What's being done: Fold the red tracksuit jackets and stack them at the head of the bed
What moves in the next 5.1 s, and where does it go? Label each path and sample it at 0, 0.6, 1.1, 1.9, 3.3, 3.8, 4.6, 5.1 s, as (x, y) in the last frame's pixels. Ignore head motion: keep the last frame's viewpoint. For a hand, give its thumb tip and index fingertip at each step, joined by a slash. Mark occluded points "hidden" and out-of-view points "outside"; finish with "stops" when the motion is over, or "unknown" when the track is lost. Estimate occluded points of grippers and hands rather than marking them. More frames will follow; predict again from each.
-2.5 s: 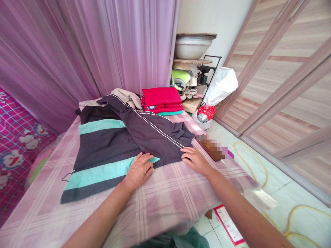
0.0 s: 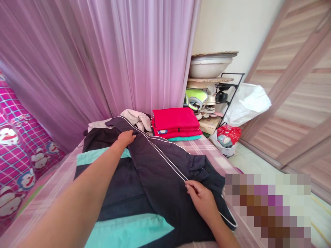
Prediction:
dark track jacket with turquoise panels: (147, 178) (137, 181) (135, 188) (132, 181) (132, 186) (134, 182) (134, 183) (137, 182)
left hand: (135, 136)/(134, 133) (115, 130)/(115, 132) (73, 188)/(72, 193) (120, 201)/(119, 184) unknown
right hand: (188, 184)/(183, 183) (203, 199)/(196, 190) (206, 203)/(199, 203) (124, 195)/(128, 177) (148, 201)/(149, 182) (145, 209)/(147, 190) (170, 198)/(167, 181) (158, 201)/(158, 186)

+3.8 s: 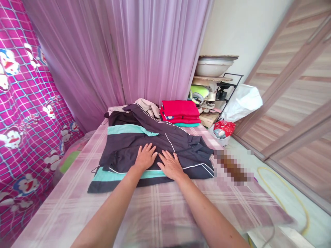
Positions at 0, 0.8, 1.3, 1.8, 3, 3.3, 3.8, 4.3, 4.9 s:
left hand: (154, 153)/(154, 147) (158, 155)/(157, 148) (147, 156)/(145, 149) (132, 159)/(129, 152) (130, 172)/(131, 165) stops
right hand: (158, 162)/(158, 154) (175, 155)/(173, 148) (165, 160)/(165, 153) (165, 160)/(165, 153) (191, 167)/(188, 161) stops

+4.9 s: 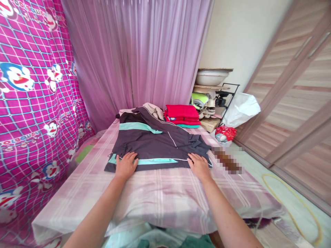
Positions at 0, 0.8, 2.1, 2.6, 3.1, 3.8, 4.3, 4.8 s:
smartphone in brown case: (227, 161) (222, 155) hidden (231, 158) (227, 157) (222, 156) (232, 159) (225, 157)
right hand: (189, 159)/(187, 155) (218, 158)/(218, 154) unknown

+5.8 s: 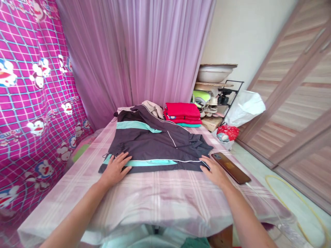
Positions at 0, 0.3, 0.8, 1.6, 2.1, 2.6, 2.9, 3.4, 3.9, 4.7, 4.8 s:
dark track jacket with turquoise panels: (156, 144) (157, 144) (157, 146) (154, 148) (154, 148) (154, 148) (153, 149) (154, 152) stops
left hand: (130, 166)/(132, 157) (114, 174)/(123, 164) (111, 170)/(123, 168) (139, 155)/(137, 148) (140, 157)/(138, 149) stops
right hand: (201, 165)/(197, 159) (209, 170)/(199, 163) (210, 166)/(201, 164) (146, 149)/(145, 141) (150, 152)/(151, 146) (171, 141)/(167, 143) (169, 140)/(166, 141) (168, 127)/(170, 125) (170, 127)/(169, 125) unknown

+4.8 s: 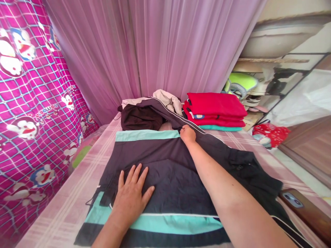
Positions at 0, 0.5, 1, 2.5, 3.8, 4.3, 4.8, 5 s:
crumpled dark brown garment: (140, 118) (140, 118) (140, 118) hidden (134, 114) stops
right hand: (182, 128)/(182, 127) (165, 140)/(165, 136) (157, 141)/(159, 136) (171, 146)/(168, 142) (172, 146)/(169, 143) (171, 147)/(170, 140) stops

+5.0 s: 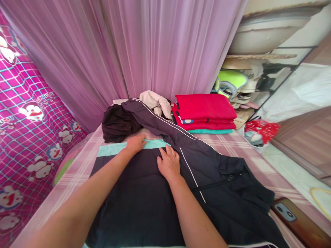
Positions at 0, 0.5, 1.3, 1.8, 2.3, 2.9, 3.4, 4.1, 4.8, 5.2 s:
left hand: (146, 141)/(145, 140) (157, 158)/(157, 151) (158, 158)/(156, 149) (157, 158)/(156, 148) (154, 164)/(154, 154) (151, 192)/(151, 174) (153, 198)/(152, 178) (138, 204)/(136, 184) (138, 202)/(135, 182) (137, 202)/(135, 182)
right hand: (159, 157)/(159, 149) (175, 146)/(171, 141) (187, 136)/(187, 130) (178, 146)/(179, 138) (199, 153)/(201, 146) (210, 167)/(210, 157) (206, 173)/(207, 160) (178, 199)/(178, 181) (180, 198)/(178, 183) (181, 198)/(179, 184)

